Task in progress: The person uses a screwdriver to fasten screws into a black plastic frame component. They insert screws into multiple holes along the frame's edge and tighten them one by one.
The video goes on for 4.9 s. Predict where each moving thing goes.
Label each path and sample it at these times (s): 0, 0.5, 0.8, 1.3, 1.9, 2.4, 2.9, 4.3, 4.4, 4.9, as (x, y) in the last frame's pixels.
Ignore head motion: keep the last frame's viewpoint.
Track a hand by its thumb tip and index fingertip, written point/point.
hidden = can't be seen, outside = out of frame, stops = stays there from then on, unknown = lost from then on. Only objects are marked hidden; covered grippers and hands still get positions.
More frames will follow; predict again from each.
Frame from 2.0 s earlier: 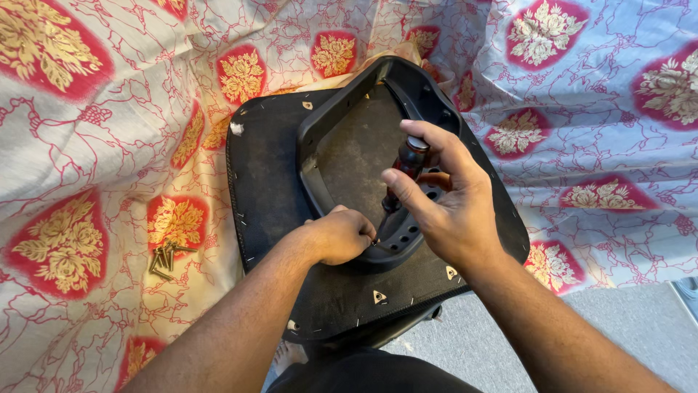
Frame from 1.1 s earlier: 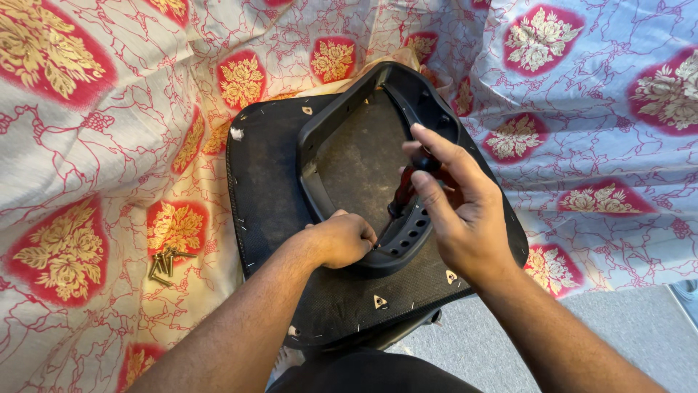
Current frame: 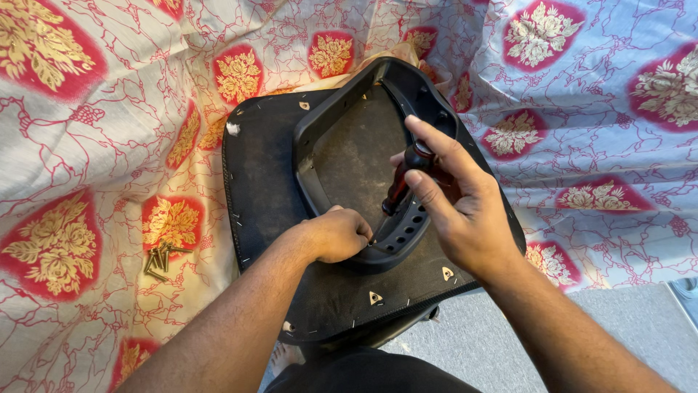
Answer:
screwdriver with dark red handle: (399, 188) (398, 195) (398, 198) (410, 192) (394, 189) (401, 195) (389, 198) (394, 189) stops
left hand: (364, 242)/(370, 243) (360, 242)/(370, 241) (355, 242)/(370, 241) (357, 241)/(367, 240) (356, 241)/(369, 242) (356, 242)/(368, 240) (354, 246)/(365, 256) (365, 261)/(362, 241) (371, 286)/(360, 242) (372, 283)/(362, 243)
right hand: (407, 183)/(411, 128) (392, 178)/(408, 132) (396, 181)/(404, 132) (413, 169)/(425, 125) (398, 180)/(393, 130) (397, 176)/(408, 137) (389, 187)/(393, 141) (408, 183)/(403, 118) (408, 189)/(398, 127) (401, 185)/(408, 134)

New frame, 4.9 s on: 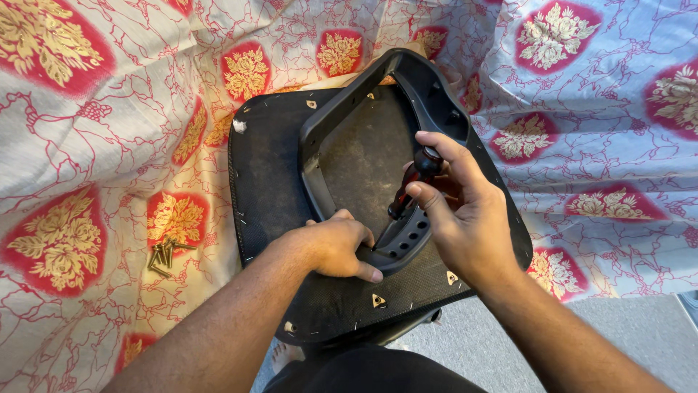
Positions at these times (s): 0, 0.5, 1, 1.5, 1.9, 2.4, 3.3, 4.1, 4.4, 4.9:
screwdriver with dark red handle: (405, 194) (404, 195) (400, 197) (399, 193) (405, 194) (404, 197) (457, 198) (474, 237) (471, 215) (484, 233)
black plastic armrest frame: (432, 126) (434, 127) (433, 128) (432, 127) (432, 124) (436, 126) (440, 137) (427, 131) (404, 124) (386, 124)
left hand: (380, 285)/(369, 244) (383, 282)/(370, 245) (383, 282)/(368, 242) (380, 284)/(366, 242) (381, 281)/(367, 240) (385, 283)/(370, 243) (416, 283)/(394, 246) (419, 280)/(398, 250) (426, 271)/(409, 237) (352, 211)/(355, 215)
right hand: (412, 188)/(421, 136) (416, 190)/(421, 140) (414, 201)/(399, 142) (411, 193)/(414, 141) (413, 192)/(419, 134) (417, 189)/(422, 145) (476, 186)/(496, 128) (444, 235)/(459, 213) (448, 216)/(457, 191) (462, 205)/(460, 198)

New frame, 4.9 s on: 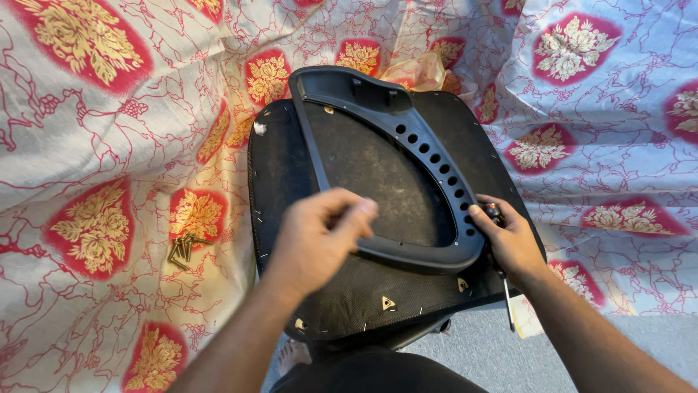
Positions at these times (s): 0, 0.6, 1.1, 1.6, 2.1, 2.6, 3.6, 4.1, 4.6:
screwdriver with dark red handle: (497, 240) (497, 266) (501, 267) (501, 269) (500, 268) (501, 270) stops
left hand: (365, 214)/(368, 219) (188, 219)/(193, 211) (191, 232)/(184, 220) (188, 229)/(184, 222) (189, 229)/(187, 220) (191, 211)/(185, 204) (405, 183)/(408, 175) (403, 238)/(417, 238) (412, 240)/(418, 243)
right hand: (475, 211)/(473, 204) (491, 209)/(472, 210) stops

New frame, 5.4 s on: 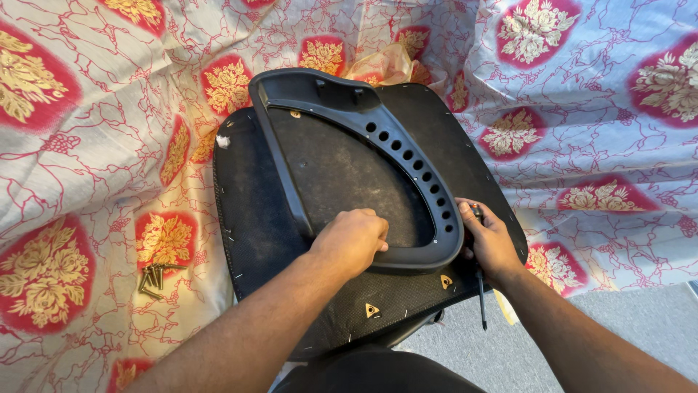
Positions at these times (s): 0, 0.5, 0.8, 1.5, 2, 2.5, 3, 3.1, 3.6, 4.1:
screwdriver with dark red handle: (479, 260) (478, 260) (484, 249) (418, 198) (408, 199) (399, 205) (395, 206) (396, 205) (404, 203) (385, 207)
left hand: (389, 247)/(379, 245) (379, 247)/(378, 246) (375, 246)/(377, 242) (371, 251)/(376, 245) (370, 252)/(374, 244) (370, 253)/(374, 245) (405, 279)/(374, 248) stops
right hand: (464, 203)/(449, 205) (464, 204)/(450, 205) (488, 202)/(471, 192) (431, 178)/(442, 136) (417, 184)/(424, 144) (396, 197)/(404, 150) (402, 205)/(402, 159) (407, 205)/(404, 157) (400, 197)/(410, 150) (394, 205)/(386, 156)

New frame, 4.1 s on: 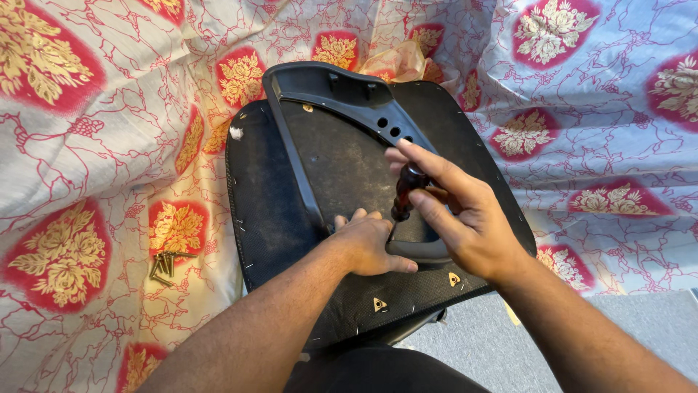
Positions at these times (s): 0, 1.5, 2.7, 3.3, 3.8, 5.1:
right hand: (413, 198)/(407, 149) (412, 183)/(416, 136) (398, 190)/(409, 142) (396, 197)/(396, 151) (395, 197)/(394, 147) (413, 183)/(417, 142)

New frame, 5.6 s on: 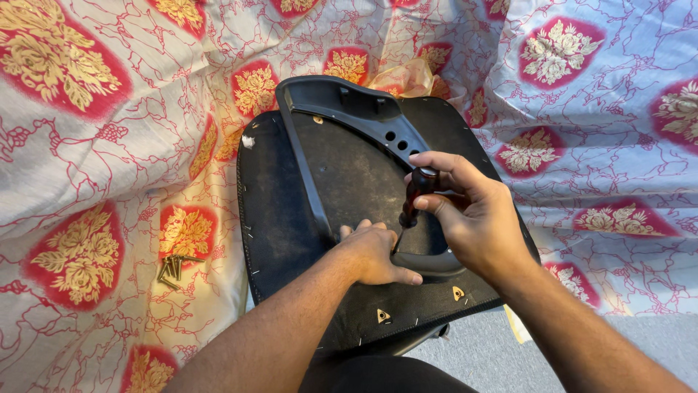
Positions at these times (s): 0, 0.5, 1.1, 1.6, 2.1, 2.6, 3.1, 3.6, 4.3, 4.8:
screwdriver with dark red handle: (412, 205) (419, 207) (416, 205) (417, 206) (407, 210) (414, 207) (420, 207) (432, 204) (412, 208) (414, 206)
right hand: (421, 204)/(414, 163) (427, 208)/(422, 162) (428, 202)/(415, 156) (417, 196)/(431, 161) (412, 211)/(404, 173) (422, 211)/(408, 165) (422, 199)/(427, 157) (426, 186)/(459, 162) (415, 213)/(405, 167) (417, 201)/(418, 157)

